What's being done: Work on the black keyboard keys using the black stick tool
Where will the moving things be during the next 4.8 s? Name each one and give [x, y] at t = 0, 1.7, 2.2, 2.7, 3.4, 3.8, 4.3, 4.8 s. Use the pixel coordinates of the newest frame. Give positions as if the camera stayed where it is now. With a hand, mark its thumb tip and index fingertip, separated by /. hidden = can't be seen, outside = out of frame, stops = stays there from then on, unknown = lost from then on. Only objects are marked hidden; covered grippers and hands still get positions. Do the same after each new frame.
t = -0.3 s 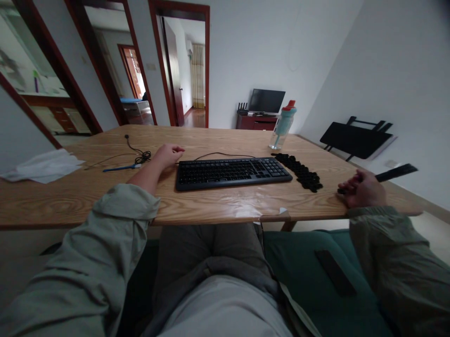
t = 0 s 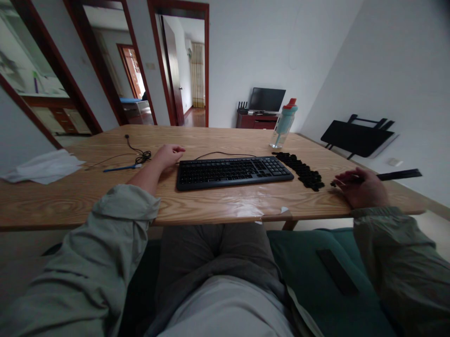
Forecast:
black stick tool: [385, 177] [395, 183] [348, 181] [364, 184] [399, 190] [319, 197] [323, 197] [323, 197]
left hand: [183, 155]/[185, 153] [183, 155]/[185, 154] [184, 156]/[185, 155] [184, 156]/[185, 156] [212, 272]/[222, 274] [212, 275]/[218, 270] [213, 274]/[216, 268] unknown
right hand: [355, 172]/[353, 174] [380, 171]/[358, 177] [343, 186]/[343, 180] unknown

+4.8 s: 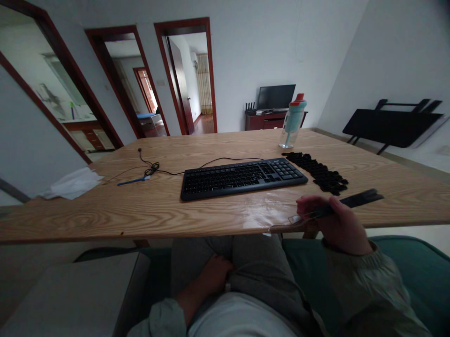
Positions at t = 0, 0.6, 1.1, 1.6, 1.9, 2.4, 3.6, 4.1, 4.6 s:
black stick tool: [343, 204] [346, 205] [346, 205] [347, 205] [346, 206] [347, 206] [280, 159] [253, 156] [255, 154]
right hand: [328, 195]/[303, 203] [326, 196]/[303, 203] [325, 196]/[302, 204] [325, 197]/[303, 204] [325, 198]/[304, 203] [324, 198]/[301, 204] [249, 166]/[252, 159] [240, 160]/[240, 161] [243, 158]/[244, 159]

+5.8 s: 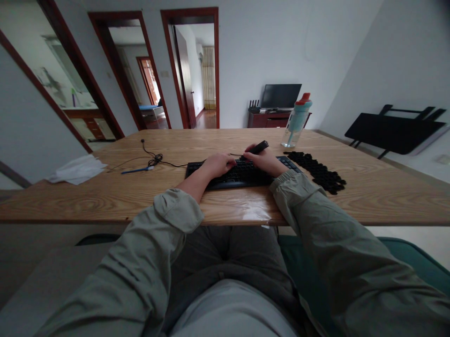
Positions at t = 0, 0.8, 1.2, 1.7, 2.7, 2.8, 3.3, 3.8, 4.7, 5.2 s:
black stick tool: [256, 150] [248, 161] [245, 148] [243, 144] [240, 141] [242, 141] [254, 144] [240, 157] [260, 159] [309, 165]
left hand: [233, 165]/[235, 166] [232, 166]/[231, 164] [231, 165]/[235, 164] [232, 166]/[235, 164] [232, 164]/[233, 166] [232, 165]/[234, 165] [229, 165]/[232, 164] [200, 153]/[202, 153] [190, 159]/[192, 160] [190, 159]/[192, 159]
right hand: [245, 154]/[245, 153] [238, 167]/[240, 163] [235, 158]/[240, 158] [234, 156]/[235, 156] [231, 141]/[230, 149] [232, 139]/[231, 149] [246, 135]/[242, 148] [237, 163]/[239, 164] [256, 166]/[258, 166] unknown

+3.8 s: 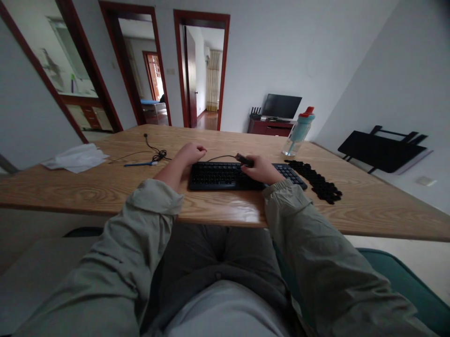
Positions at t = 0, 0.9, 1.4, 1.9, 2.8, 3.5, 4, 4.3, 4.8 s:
black stick tool: [245, 161] [264, 164] [309, 174] [349, 184] [253, 148] [258, 152] stops
left hand: [205, 153]/[207, 153] [194, 158]/[195, 159] [194, 158]/[196, 158] [196, 159]/[196, 160] [218, 163]/[218, 156] [235, 168]/[234, 161] [232, 164]/[236, 163] [232, 164]/[236, 163] [235, 167]/[235, 163]
right hand: [241, 166]/[243, 167] [260, 171]/[262, 170] unknown

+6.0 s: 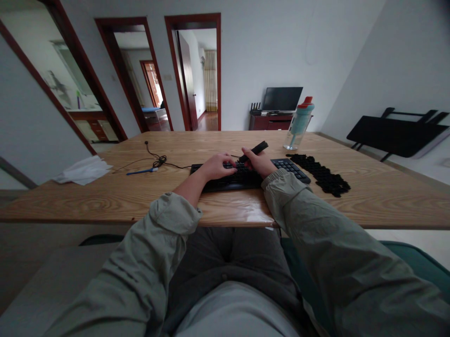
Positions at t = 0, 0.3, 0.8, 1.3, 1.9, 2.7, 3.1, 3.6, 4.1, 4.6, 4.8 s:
black stick tool: [255, 152] [255, 151] [255, 150] [253, 153] [252, 152] [254, 151] [253, 151] [252, 155] [247, 161] [244, 149] [242, 148]
left hand: [236, 170]/[236, 168] [237, 172]/[237, 170] [235, 169]/[236, 167] [230, 167]/[230, 165] [230, 167]/[235, 166] [232, 166]/[236, 166] [232, 165]/[236, 166] [232, 168]/[235, 168] [231, 168]/[231, 165] [226, 166]/[234, 165] [224, 166]/[233, 165]
right hand: [241, 147]/[245, 159] [241, 147]/[245, 159] [242, 147]/[245, 159] [239, 151]/[244, 161] [237, 150]/[241, 158] [239, 150]/[243, 158] [239, 148]/[242, 156] [236, 156]/[241, 160] [235, 163]/[238, 163] [232, 159]/[237, 162] [232, 157]/[237, 162]

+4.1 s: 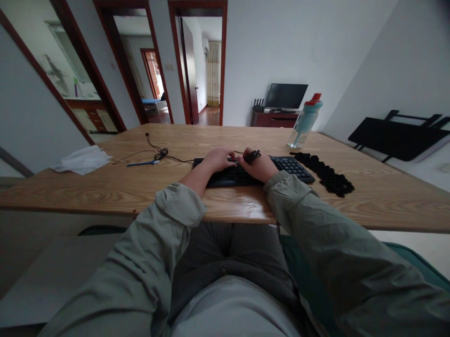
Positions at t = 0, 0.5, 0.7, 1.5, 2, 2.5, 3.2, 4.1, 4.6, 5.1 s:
black stick tool: [251, 157] [248, 145] [246, 144] [245, 142] [244, 139] [250, 139] [270, 132] [291, 155] [313, 145] [347, 130]
left hand: [234, 163]/[234, 161] [229, 161]/[237, 161] [227, 162]/[236, 161] [239, 163]/[238, 162] [237, 165]/[236, 165] [238, 163]/[237, 163] [220, 144]/[219, 146] [196, 149]/[195, 151] [197, 152]/[195, 154] [199, 154]/[199, 156]
right hand: [238, 159]/[242, 158] [235, 154]/[241, 158] [235, 153]/[241, 158] [233, 152]/[238, 157] [231, 142]/[234, 149] [237, 134]/[239, 148] [253, 133]/[256, 143] [283, 164]/[287, 166] unknown

